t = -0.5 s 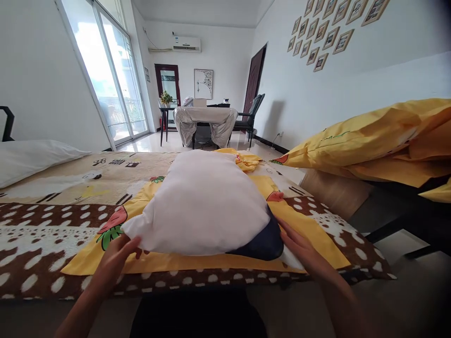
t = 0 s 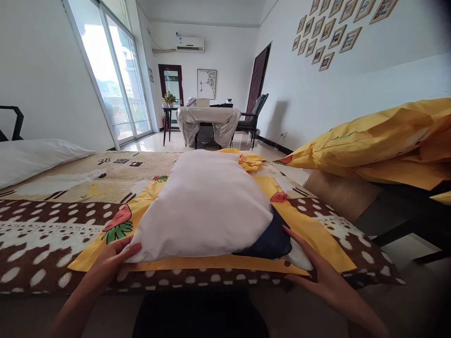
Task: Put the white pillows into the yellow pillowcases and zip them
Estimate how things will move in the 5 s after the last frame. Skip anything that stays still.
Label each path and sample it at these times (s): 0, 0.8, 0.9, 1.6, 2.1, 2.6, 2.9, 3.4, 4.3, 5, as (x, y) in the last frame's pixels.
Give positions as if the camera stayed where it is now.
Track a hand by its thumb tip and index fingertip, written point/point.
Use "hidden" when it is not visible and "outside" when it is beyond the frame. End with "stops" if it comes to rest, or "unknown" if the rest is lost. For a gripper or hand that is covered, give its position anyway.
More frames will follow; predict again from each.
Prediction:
white pillow with navy corner: (208, 205) (208, 204) (209, 204) (208, 192) (207, 184) (206, 180) (211, 185) (211, 184) (210, 187) (212, 188)
left hand: (143, 247)/(146, 241) (129, 247)/(131, 237) (125, 242)/(130, 235) (190, 204)/(203, 205) (211, 194)/(212, 203) (220, 192)/(211, 202) (212, 172)/(199, 188) (205, 155)/(190, 171) (206, 160)/(195, 167) (211, 159)/(200, 166)
right hand: (286, 267)/(284, 227) (306, 240)/(296, 235) (305, 238)/(296, 236) (239, 204)/(231, 212) (218, 193)/(214, 200) (218, 190)/(212, 195) (210, 239)/(200, 230) (204, 230)/(204, 213) (210, 240)/(203, 252) (201, 236)/(201, 223)

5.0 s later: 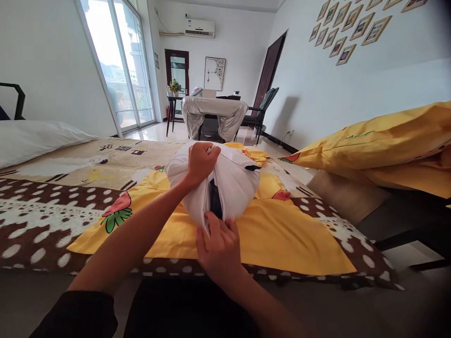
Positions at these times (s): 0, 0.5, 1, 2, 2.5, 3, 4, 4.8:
white pillow with navy corner: (215, 180) (208, 166) (216, 157) (193, 170) (195, 176) (208, 146) (221, 181) (222, 188)
left hand: (215, 149)/(204, 156) (194, 121)/(180, 130) (220, 110)/(207, 120) (149, 123)/(140, 126) (180, 136)/(166, 140) (229, 230)/(200, 190) (217, 305)/(211, 260) outside/(227, 327)
right hand: (201, 228)/(202, 215) (217, 206)/(227, 175) (195, 205)/(191, 176) (232, 192)/(220, 164) (215, 193)/(212, 187) (219, 181)/(219, 184) (247, 218)/(241, 219) unknown

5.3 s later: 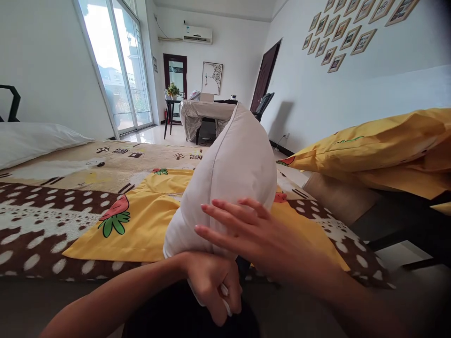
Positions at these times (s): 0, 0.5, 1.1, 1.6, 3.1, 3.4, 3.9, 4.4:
white pillow with navy corner: (227, 183) (226, 188) (228, 175) (224, 176) (225, 165) (225, 159) (230, 122) (255, 142)
yellow pillowcase with carrot print: (162, 221) (162, 221) (162, 221) (162, 221) (162, 221) (162, 221) (162, 221) (208, 221)
left hand: outside/(209, 295) outside/(205, 331) (238, 247)/(211, 255) (193, 261)/(162, 225) (182, 183)/(188, 181) (189, 180)/(187, 163) (199, 214)/(204, 204) (205, 227)/(208, 221)
right hand: (232, 236)/(206, 226) (220, 202)/(221, 209) (228, 207)/(217, 188) (215, 192)/(218, 189) (222, 169)/(226, 170) (222, 154)/(224, 158) (238, 95)/(234, 106) (227, 89)/(216, 112)

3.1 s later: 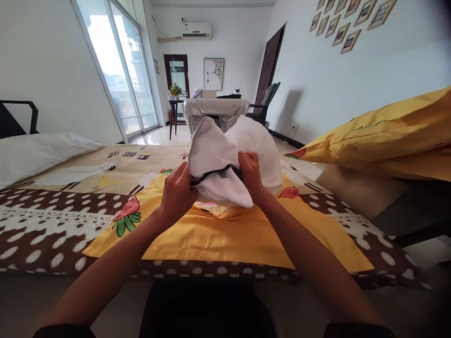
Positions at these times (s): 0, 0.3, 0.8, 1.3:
white pillow with navy corner: (231, 161) (230, 155) (234, 117) (261, 136)
left hand: (188, 183)/(194, 180) (195, 179)/(192, 163) (207, 212)/(212, 202) (214, 226)/(217, 219)
right hand: (228, 166)/(232, 167) (228, 151)/(230, 154) (240, 87)/(237, 100) (228, 83)/(218, 108)

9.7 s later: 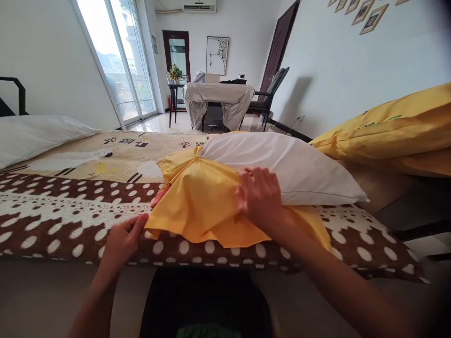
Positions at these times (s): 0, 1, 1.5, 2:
yellow pillowcase with carrot print: (211, 202) (197, 210) (198, 210) (200, 214)
left hand: (150, 220)/(149, 232) (147, 214)/(161, 205) (175, 264)/(170, 250) unknown
right hand: (237, 188)/(234, 179) (200, 219)/(198, 219) (197, 226)/(195, 206) (215, 228)/(207, 233)

